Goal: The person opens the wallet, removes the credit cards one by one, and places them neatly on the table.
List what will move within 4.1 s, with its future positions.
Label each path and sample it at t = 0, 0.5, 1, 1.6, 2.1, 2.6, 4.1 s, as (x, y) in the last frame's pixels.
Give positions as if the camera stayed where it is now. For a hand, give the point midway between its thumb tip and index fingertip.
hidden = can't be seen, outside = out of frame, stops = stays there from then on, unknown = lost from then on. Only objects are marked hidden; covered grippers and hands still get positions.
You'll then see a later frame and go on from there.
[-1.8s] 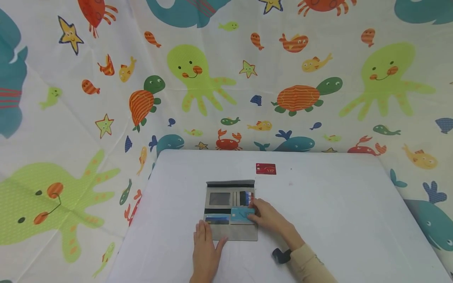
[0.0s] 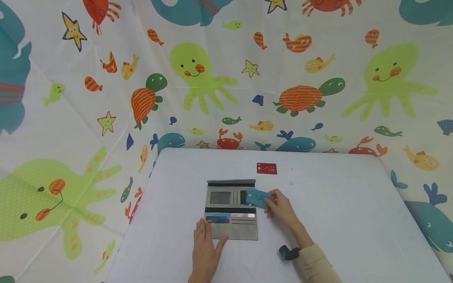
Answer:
gray open wallet: (231, 210) (231, 210) (231, 210) (231, 210) (231, 210) (231, 207) (230, 199)
teal VIP card: (258, 198) (268, 190) (268, 184) stops
right hand: (262, 199) (273, 192) (274, 185) stops

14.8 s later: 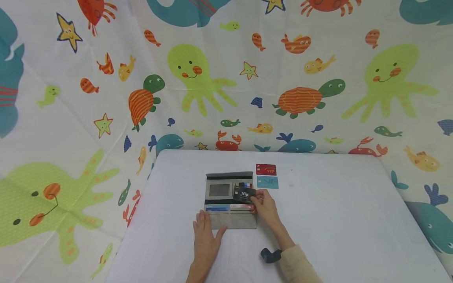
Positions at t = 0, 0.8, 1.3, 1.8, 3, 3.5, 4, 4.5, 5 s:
black VIP card: (245, 195) (265, 196) stops
right hand: (249, 197) (270, 196) (273, 196) (273, 197) (274, 195) (265, 197) (256, 201) (250, 204) (247, 205)

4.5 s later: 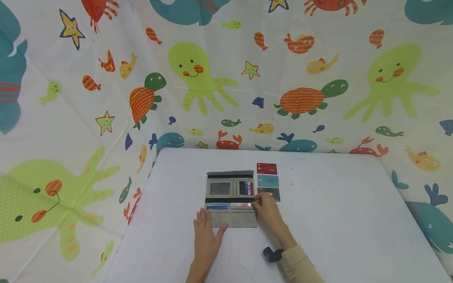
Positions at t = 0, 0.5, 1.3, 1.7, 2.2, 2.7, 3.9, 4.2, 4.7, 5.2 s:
right hand: (250, 203) (248, 204) (245, 206) (244, 206) (244, 206) (244, 205) (244, 202) (243, 203) (244, 200) (244, 196)

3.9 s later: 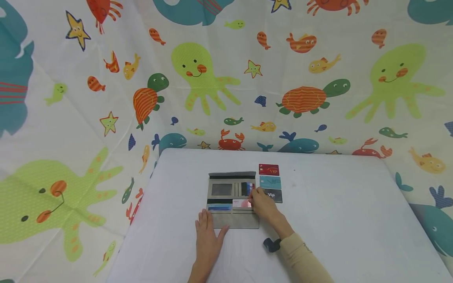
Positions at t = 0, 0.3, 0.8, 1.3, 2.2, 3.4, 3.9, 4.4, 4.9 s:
pink and white card: (243, 204) (244, 203) (244, 202) (243, 198) (248, 196) (270, 206) (272, 210) stops
right hand: (246, 202) (245, 203) (246, 200) (245, 197) (250, 200) (274, 208) (279, 211) stops

